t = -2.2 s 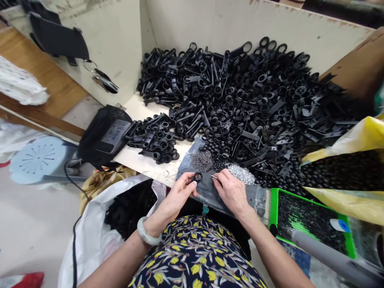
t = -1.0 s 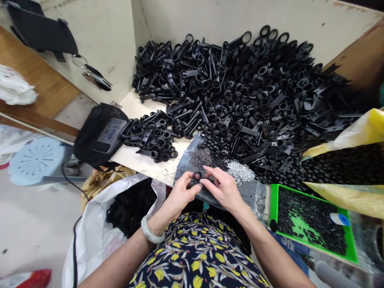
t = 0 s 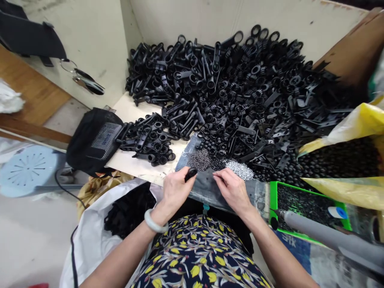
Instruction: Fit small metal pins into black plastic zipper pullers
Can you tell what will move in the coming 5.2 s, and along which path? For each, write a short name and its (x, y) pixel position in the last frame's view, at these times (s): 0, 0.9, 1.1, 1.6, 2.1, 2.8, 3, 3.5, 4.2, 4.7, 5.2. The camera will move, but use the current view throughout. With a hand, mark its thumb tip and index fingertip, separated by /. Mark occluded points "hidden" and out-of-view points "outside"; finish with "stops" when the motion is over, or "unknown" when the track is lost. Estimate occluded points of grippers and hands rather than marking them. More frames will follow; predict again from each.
black plastic ring-ended puller: (190, 174) (188, 177) (194, 176) (188, 181) (188, 183) (191, 187) (193, 188) (196, 190) (195, 190) (192, 188) (192, 184)
thin metal pick tool: (215, 174) (217, 176) (215, 177) (208, 180) (206, 181) (208, 187) (209, 186) (206, 189) (204, 189) (200, 193) (199, 186)
left hand: (193, 174)/(191, 178) (190, 177)/(191, 178) (194, 178)/(195, 179) (203, 180)/(197, 187) (203, 181)/(199, 186) (205, 183)/(198, 191) (205, 184)/(202, 190) (206, 202)/(205, 195) (200, 203)/(201, 197) (198, 189)/(199, 196) (196, 186)/(199, 191)
right hand: (217, 177)/(213, 178) (217, 177)/(213, 178) (213, 177)/(210, 178) (208, 179)/(206, 179) (206, 181)/(202, 180) (208, 188)/(203, 182) (208, 188)/(205, 182) (207, 190)/(203, 186) (203, 189)/(199, 194) (204, 192)/(194, 187) (210, 192)/(201, 184)

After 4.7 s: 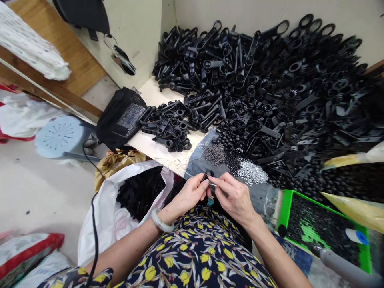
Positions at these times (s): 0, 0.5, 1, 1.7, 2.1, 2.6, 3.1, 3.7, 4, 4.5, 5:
black plastic ring-ended puller: (205, 178) (206, 174) (207, 175) (204, 176) (205, 177) (199, 169) (161, 107) hidden hidden hidden hidden
black plastic ring-ended puller: hidden hidden hidden hidden hidden hidden hidden (210, 172) (204, 170) (202, 170) (197, 162)
thin metal pick tool: (213, 185) (212, 178) (211, 179) (209, 180) (209, 181) hidden hidden hidden (226, 164) (226, 164) (222, 171)
left hand: (212, 180)/(211, 188) (210, 177)/(211, 183) (212, 179)/(212, 182) (211, 178)/(208, 183) (210, 179)/(209, 184) (199, 170)/(201, 165) (168, 118)/(167, 104) (212, 164)/(213, 165) (212, 173)/(208, 169) (209, 173)/(205, 169) (205, 166)/(204, 163)
right hand: (217, 185)/(207, 178) (223, 186)/(215, 177) (220, 185)/(213, 178) (217, 187)/(212, 182) (216, 189)/(212, 184) (239, 180)/(229, 171) (221, 116)/(224, 112) (219, 182)/(212, 184) (227, 166)/(225, 165) (224, 166)/(225, 168) (223, 173)/(219, 173)

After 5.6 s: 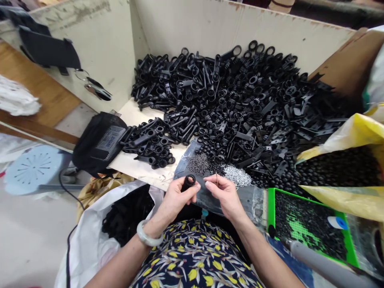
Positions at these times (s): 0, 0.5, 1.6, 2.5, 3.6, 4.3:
black plastic ring-ended puller: (188, 183) (187, 186) (183, 185) (186, 188) (191, 191) (194, 192)
thin metal pick tool: (207, 180) (203, 185) (208, 183) (202, 190) (207, 187) (202, 192)
left hand: (200, 183)/(198, 187) (200, 187)/(197, 189) (194, 186)/(192, 189) (199, 190)/(195, 193) (202, 190)/(201, 192) (198, 202)/(200, 197)
right hand: (206, 183)/(203, 181) (200, 188)/(198, 186) (207, 185)/(205, 186) (202, 191)/(199, 192) (206, 189)/(204, 186) (201, 193)/(198, 191)

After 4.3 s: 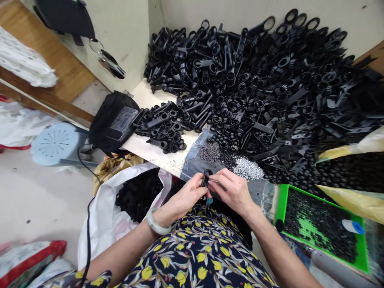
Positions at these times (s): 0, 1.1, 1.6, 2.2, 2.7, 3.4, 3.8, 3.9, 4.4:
black plastic ring-ended puller: (205, 179) (199, 175) (199, 173) (200, 173) (200, 175) (198, 176) (185, 167) (187, 161) (183, 162)
thin metal pick tool: (214, 181) (208, 179) (207, 181) (207, 179) (206, 181) (204, 182) (208, 161) (209, 155) (214, 129)
left hand: (209, 190)/(211, 184) (204, 177)/(205, 177) (205, 176)/(205, 175) (206, 177)/(207, 176) (206, 178)/(207, 177) (199, 180)/(201, 176) (189, 171)/(191, 166) (187, 164)/(189, 160) (187, 161)/(191, 158)
right hand: (212, 182)/(209, 179) (219, 186)/(209, 176) (216, 188)/(208, 179) (213, 184)/(205, 182) (211, 184)/(204, 185) (207, 184)/(203, 186) (224, 187)/(217, 188) (226, 181)/(219, 179) (213, 133)/(210, 130)

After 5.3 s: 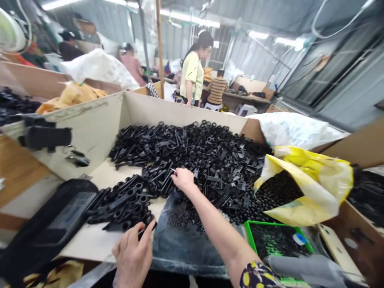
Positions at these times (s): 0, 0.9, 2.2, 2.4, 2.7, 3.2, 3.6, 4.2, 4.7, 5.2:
black plastic ring-ended puller: hidden (165, 239) (177, 229) (174, 233) (173, 236) (171, 240) (173, 244) (165, 244) (168, 241) (164, 241)
thin metal pick tool: (173, 170) (193, 219) (193, 230) (193, 231) (194, 230) (192, 229) (187, 234) (197, 224) (192, 232) (192, 228)
left hand: (145, 236)/(156, 219) (175, 236)/(174, 238) (180, 232)/(179, 233) (180, 233)/(178, 236) (185, 232)/(183, 236) (180, 236)/(180, 239) (181, 239)/(181, 241) (177, 238)/(175, 248) (181, 236)/(179, 245) (178, 233)/(175, 240)
right hand: (173, 174)/(178, 175) (196, 222)/(194, 226) (195, 234)/(194, 236) (195, 235)/(193, 237) (193, 234)/(191, 235) (192, 234)/(190, 235) (184, 235)/(185, 241) (197, 228)/(194, 229) (192, 234)/(190, 236) (192, 231)/(191, 232)

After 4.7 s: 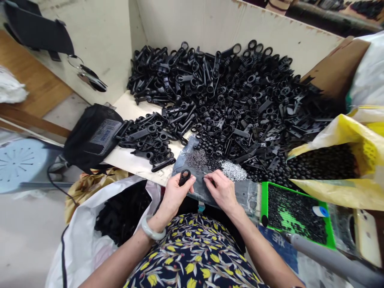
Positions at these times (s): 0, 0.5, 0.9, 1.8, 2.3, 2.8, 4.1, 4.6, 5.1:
black plastic ring-ended puller: (184, 178) (180, 176) (181, 175) (187, 181) (189, 181) (190, 182) (196, 185) (195, 185) (193, 182)
thin metal pick tool: (207, 177) (207, 173) (204, 172) (203, 183) (205, 182) (206, 181) (204, 187) (203, 184) (199, 190)
left hand: (196, 177)/(193, 183) (194, 174)/(190, 178) (195, 174)/(191, 178) (200, 181)/(197, 184) (204, 181)/(200, 187) (203, 179)/(199, 187) (203, 197)/(204, 187) (200, 197)/(202, 188) (198, 183)/(200, 187)
right hand: (207, 178)/(204, 179) (207, 176)/(205, 176) (205, 175)/(202, 176) (203, 183)/(200, 183) (205, 183)/(202, 183) (205, 184)/(203, 181) (203, 188)/(201, 185) (202, 186)/(200, 193) (203, 191)/(194, 185)

